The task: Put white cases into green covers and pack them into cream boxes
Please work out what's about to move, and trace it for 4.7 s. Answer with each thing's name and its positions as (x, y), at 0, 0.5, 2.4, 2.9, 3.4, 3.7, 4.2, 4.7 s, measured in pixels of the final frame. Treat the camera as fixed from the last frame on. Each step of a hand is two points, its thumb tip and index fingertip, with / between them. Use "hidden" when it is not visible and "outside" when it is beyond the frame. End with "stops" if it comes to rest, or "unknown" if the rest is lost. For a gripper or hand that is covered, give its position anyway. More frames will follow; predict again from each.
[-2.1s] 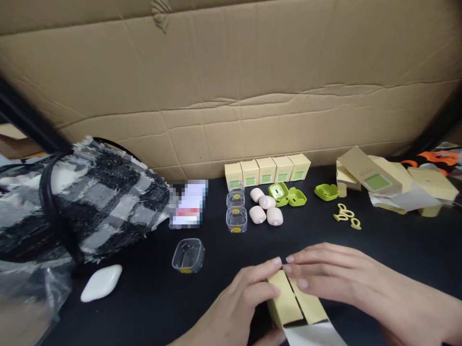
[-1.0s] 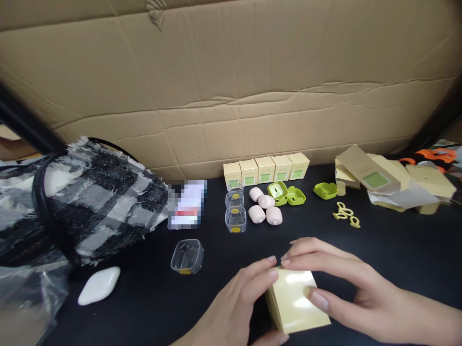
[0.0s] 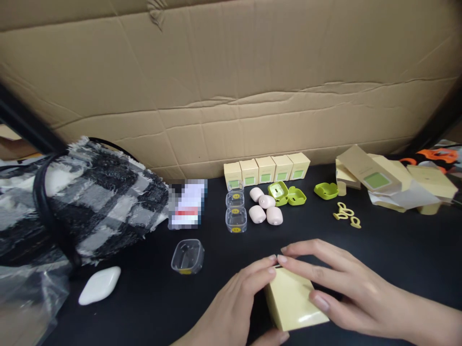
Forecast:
cream box with green label: (296, 300) (283, 223) (215, 177) stops
green cover: (297, 196) hidden (287, 236) (263, 269) (265, 268) (272, 262) (290, 260) (293, 268)
yellow loop clip: (341, 216) hidden hidden hidden (319, 220) (311, 246) (306, 257) (307, 259)
left hand: (282, 337)/(279, 274) (272, 326)/(263, 255) (282, 322)/(264, 246) (258, 267)/(256, 243) (267, 278)/(260, 249) (270, 263)/(268, 244) (295, 267)/(295, 253) (297, 272)/(300, 264)
right hand: (313, 301)/(278, 257) (286, 228)/(271, 196) (302, 249)/(300, 251) (327, 218)/(322, 222) (325, 226)/(321, 225) (307, 253)/(310, 248) (307, 263)/(297, 262) (305, 266)/(298, 270)

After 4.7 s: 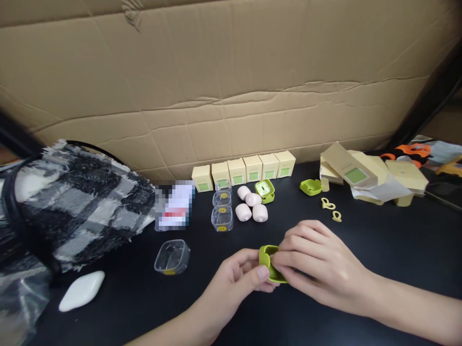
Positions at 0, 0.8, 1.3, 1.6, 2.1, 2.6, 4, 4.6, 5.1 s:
green cover: (271, 264) (274, 262) (279, 280) (277, 284) (282, 294) (281, 297) (262, 264) (259, 266) (257, 266)
yellow loop clip: (273, 254) (276, 259) (286, 282) (284, 283) (277, 288) (275, 289) (259, 260) hidden hidden
white rounded case: (260, 212) (260, 212) (260, 212) (260, 212) (260, 212) (260, 212) (273, 219) (272, 258) (267, 267)
left hand: (273, 267)/(278, 259) (268, 265)/(279, 258) (268, 284)/(266, 289) (262, 291)/(258, 294) (268, 296)/(271, 280) (256, 281)/(261, 295) (258, 267)/(267, 247) (259, 259)/(274, 254) (258, 264)/(271, 261)
right hand: (281, 262)/(275, 266) (280, 276)/(267, 242) (282, 310)/(265, 258) (279, 316)/(267, 263) (285, 317)/(269, 266) (282, 316)/(269, 273) (274, 229)/(272, 225) (271, 276)/(261, 246) (268, 283)/(252, 255)

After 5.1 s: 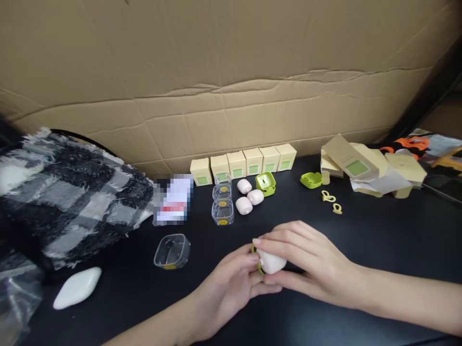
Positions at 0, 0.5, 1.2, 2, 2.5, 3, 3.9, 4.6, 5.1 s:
green cover: (261, 259) (263, 264) (262, 264) (260, 261) (282, 249) (293, 221) (271, 259) (270, 265) (269, 223)
yellow loop clip: hidden hidden hidden hidden hidden hidden (277, 247) (272, 258) (270, 219)
white rounded case: (271, 259) (273, 274) (272, 272) (261, 262) (282, 247) (278, 223) hidden hidden hidden
clear plastic lid with yellow sticker: (223, 211) (223, 211) (223, 211) (223, 211) (223, 211) (226, 221) (262, 271) (261, 276) (264, 233)
left hand: (262, 257)/(275, 253) (269, 266)/(281, 263) (266, 270)/(286, 267) (261, 259)/(275, 249) (257, 248)/(260, 236) (224, 233)/(227, 235) (271, 289)/(257, 254) (264, 286)/(257, 247) (260, 275)/(248, 235)
right hand: (273, 275)/(256, 248) (273, 281)/(255, 272) (271, 283)/(263, 278) (281, 284)/(260, 242) (286, 263)/(272, 230) (279, 236)/(273, 209) (272, 281)/(259, 246) (269, 294)/(252, 256) (271, 238)/(255, 218)

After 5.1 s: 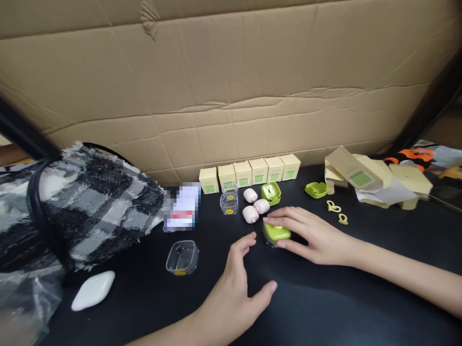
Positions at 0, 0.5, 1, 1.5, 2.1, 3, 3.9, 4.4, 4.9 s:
cream box with green label: (354, 172) (351, 165) (327, 201) (285, 261) (260, 237) (263, 238) (272, 248) (272, 250) (271, 258)
left hand: (268, 283)/(256, 243) (265, 283)/(258, 246) (266, 283)/(260, 249) (286, 321)/(258, 232) (261, 267)/(232, 216) (260, 257)/(236, 213) (279, 300)/(253, 228) (278, 298)/(256, 230) (278, 306)/(249, 226)
right hand: (279, 247)/(263, 226) (335, 166)/(350, 159) unknown

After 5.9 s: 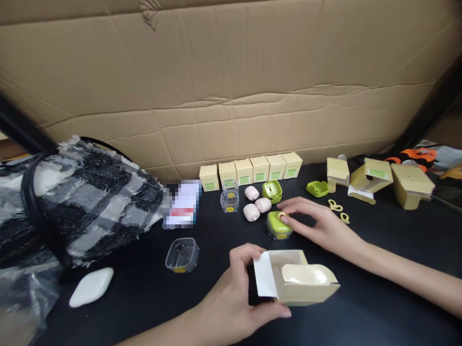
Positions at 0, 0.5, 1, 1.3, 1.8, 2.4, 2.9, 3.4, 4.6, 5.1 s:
green cover: (279, 222) (287, 238) (292, 263) (285, 270) (275, 266) hidden hidden hidden hidden hidden
yellow loop clip: hidden (300, 225) (302, 256) (290, 271) hidden hidden hidden hidden hidden hidden
clear plastic lid with yellow sticker: (277, 234) (268, 245) (277, 270) hidden hidden hidden hidden hidden hidden hidden
cream box with green label: (295, 280) (294, 280) (299, 285) (298, 285) (290, 270) (287, 268) (287, 268) (287, 270) (308, 156) (310, 164)
left hand: (287, 315)/(263, 263) (288, 312)/(263, 264) (283, 304)/(262, 263) (283, 303)/(263, 262) (279, 302)/(266, 240) (280, 304)/(260, 231) (277, 303)/(271, 241) (277, 303)/(270, 244) (262, 290)/(270, 257) (265, 291)/(274, 261)
right hand: (283, 218)/(280, 219) (296, 229)/(294, 228) (302, 257)/(299, 260) (293, 261)/(297, 277) (339, 293)/(291, 244) (290, 251)/(275, 248) (283, 247)/(272, 239) (282, 248)/(277, 252) (302, 153)/(298, 148) (313, 176)/(317, 175)

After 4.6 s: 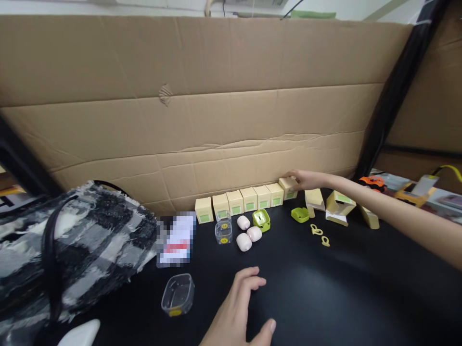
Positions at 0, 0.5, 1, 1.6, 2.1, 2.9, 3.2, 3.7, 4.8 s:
green cover: (300, 214) (300, 214) (273, 274) (259, 283) (261, 272) (270, 284) (272, 283) (276, 294) (286, 305)
yellow loop clip: (318, 232) (318, 232) (318, 232) (302, 244) (283, 257) hidden hidden hidden (282, 306)
left hand: (261, 326)/(265, 287) (263, 326)/(268, 290) (270, 322)/(259, 271) (269, 309)/(260, 268) (263, 280)/(259, 261) (276, 306)/(276, 288) (275, 307)/(277, 289) (270, 308)/(269, 316) (278, 325)/(283, 331)
right hand: (285, 184)/(281, 180) (295, 205)/(299, 203) (286, 280)/(285, 283) (315, 229)/(314, 233) (291, 265)/(286, 260) (280, 291)/(276, 291) (282, 288)/(274, 290) (282, 299)/(281, 303) (289, 338)/(273, 280)

